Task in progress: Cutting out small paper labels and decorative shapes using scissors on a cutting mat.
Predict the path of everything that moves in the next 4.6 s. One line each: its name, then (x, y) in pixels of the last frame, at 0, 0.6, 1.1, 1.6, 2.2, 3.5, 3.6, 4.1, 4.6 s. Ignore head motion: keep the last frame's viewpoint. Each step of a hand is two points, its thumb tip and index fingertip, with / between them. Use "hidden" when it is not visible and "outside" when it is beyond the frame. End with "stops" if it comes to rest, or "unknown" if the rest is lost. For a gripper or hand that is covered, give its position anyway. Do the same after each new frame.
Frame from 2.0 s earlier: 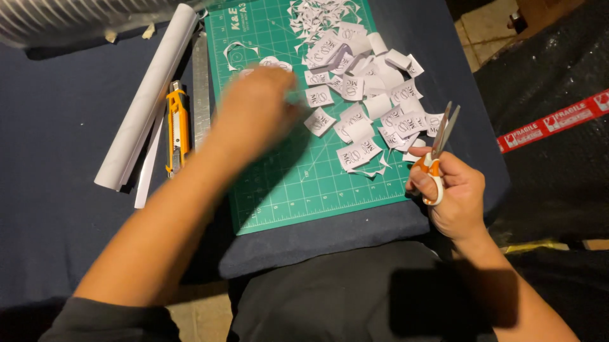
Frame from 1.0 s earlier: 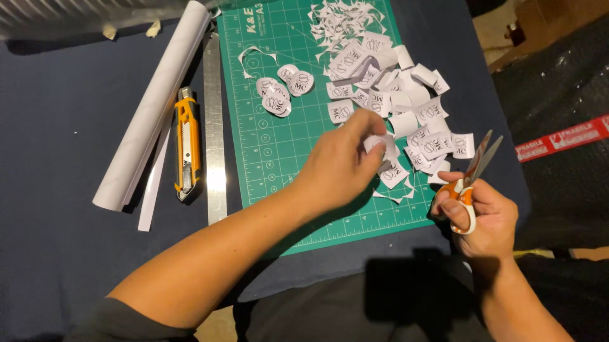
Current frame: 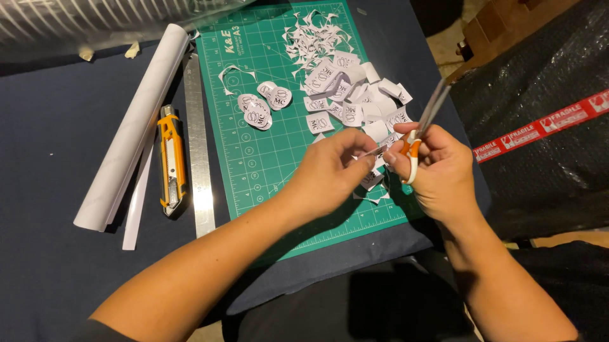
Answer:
orange and white scissors: (415, 139) (427, 133) (386, 174) (381, 174) stops
left hand: (372, 161)/(375, 151) (375, 158)/(377, 154) (375, 151)/(375, 136) (375, 150)/(374, 146) (374, 154)/(374, 152) (373, 154)/(374, 151) (371, 153)/(372, 152) (372, 153)/(374, 151) (367, 156)/(369, 154)
right hand: (385, 154)/(398, 127) (396, 144)/(403, 122) (364, 191)/(365, 178) stops

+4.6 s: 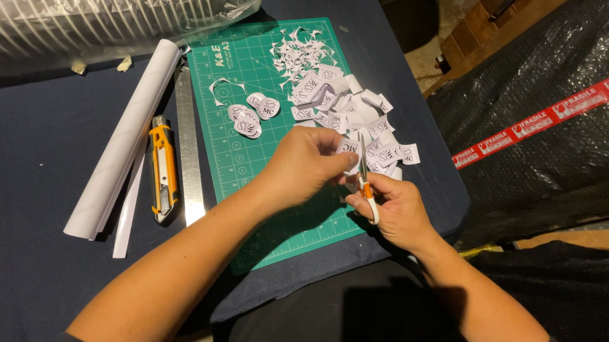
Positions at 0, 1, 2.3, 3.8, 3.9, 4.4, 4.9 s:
orange and white scissors: (365, 183) (366, 184) (362, 190) (411, 173) (434, 166) (449, 165) (450, 167)
white MC paper label: (349, 155) (353, 161) (346, 164) (332, 197) stops
bunch of white paper labels: (324, 100) (324, 100) (324, 100) (324, 100) (324, 100) (334, 101) (360, 112)
left hand: (352, 161)/(354, 159) (354, 159)/(357, 166) (345, 159)/(349, 167) (342, 194)/(335, 186) (346, 186)/(328, 173) (371, 112)/(342, 68) (365, 115)/(364, 110)
right hand: (348, 197)/(350, 184) (349, 200)/(352, 188) (349, 207)/(349, 191) (390, 189)/(392, 171) (413, 176)/(416, 160) (429, 167)/(435, 155) (427, 169)/(434, 157)

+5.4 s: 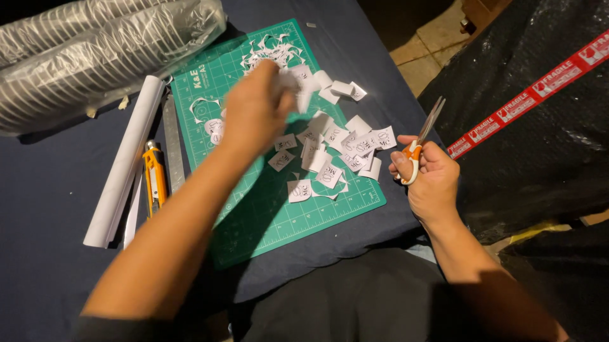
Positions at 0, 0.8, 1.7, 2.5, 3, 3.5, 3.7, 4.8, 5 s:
orange and white scissors: (416, 147) (411, 147) (410, 151) (406, 151) (355, 142) (355, 138) (349, 164) (343, 186) (341, 186)
white MC paper label: (281, 160) (281, 160) (283, 160) (320, 142) (314, 148) (316, 162) (307, 158) stops
bunch of white paper labels: (288, 87) (34, 241) (51, 228) (51, 228) (51, 228) (51, 228) hidden hidden hidden
left hand: (282, 94)/(279, 81) (28, 247)/(19, 266) (280, 159)/(256, 159) (322, 149)/(325, 127) (314, 155)/(310, 141) (324, 160)/(324, 161) (317, 155)/(319, 154) (315, 158)/(319, 166) (314, 157)/(317, 167)
right hand: (394, 154)/(399, 141) (390, 154)/(395, 142) (389, 158)/(394, 146) (385, 158)/(391, 141) (330, 155)/(340, 132) (330, 151)/(340, 126) (326, 179)/(332, 165) (327, 204)/(331, 198) (324, 201)/(328, 195)

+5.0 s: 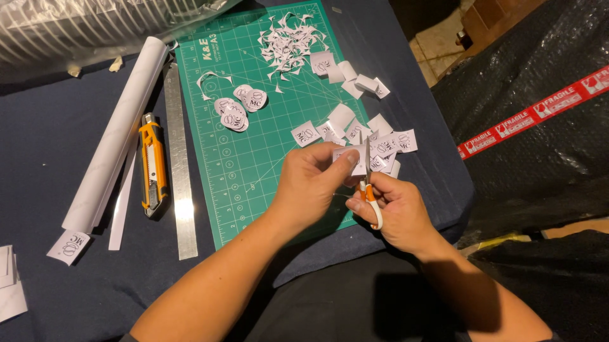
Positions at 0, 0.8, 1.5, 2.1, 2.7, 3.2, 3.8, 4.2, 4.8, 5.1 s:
white MC paper label: (350, 160) (350, 161) (352, 165) (351, 166) (347, 161) (348, 164) (348, 164) (346, 167) (347, 171) (346, 172)
left hand: (357, 155)/(358, 166) (357, 156)/(359, 167) (356, 162)/(359, 167) (358, 162)/(360, 169) (356, 158)/(360, 164) (353, 161)/(357, 168) (354, 161)/(357, 168) (354, 163)/(356, 173) (355, 167)/(358, 176) (355, 169)/(358, 178)

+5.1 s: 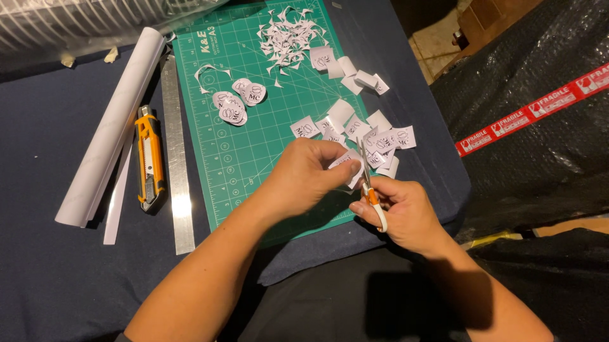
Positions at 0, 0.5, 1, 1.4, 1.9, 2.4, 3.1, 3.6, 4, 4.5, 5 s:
white MC paper label: (347, 167) (356, 150) (355, 155) (354, 155) (353, 155) (353, 157) stops

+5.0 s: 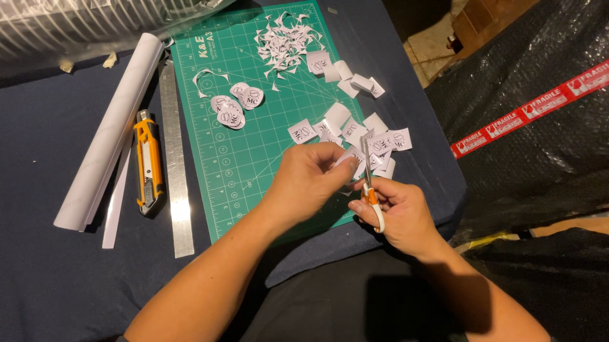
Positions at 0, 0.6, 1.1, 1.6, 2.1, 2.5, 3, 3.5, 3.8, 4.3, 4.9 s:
left hand: (351, 162)/(352, 170) (353, 168)/(355, 177) (353, 167)/(356, 174) (349, 165)/(351, 171) (346, 163)/(349, 169) (350, 172)/(353, 177) (347, 167)/(348, 172) (350, 175)/(351, 180) (350, 175)/(351, 180) (350, 176)/(351, 181) (352, 167)/(353, 169)

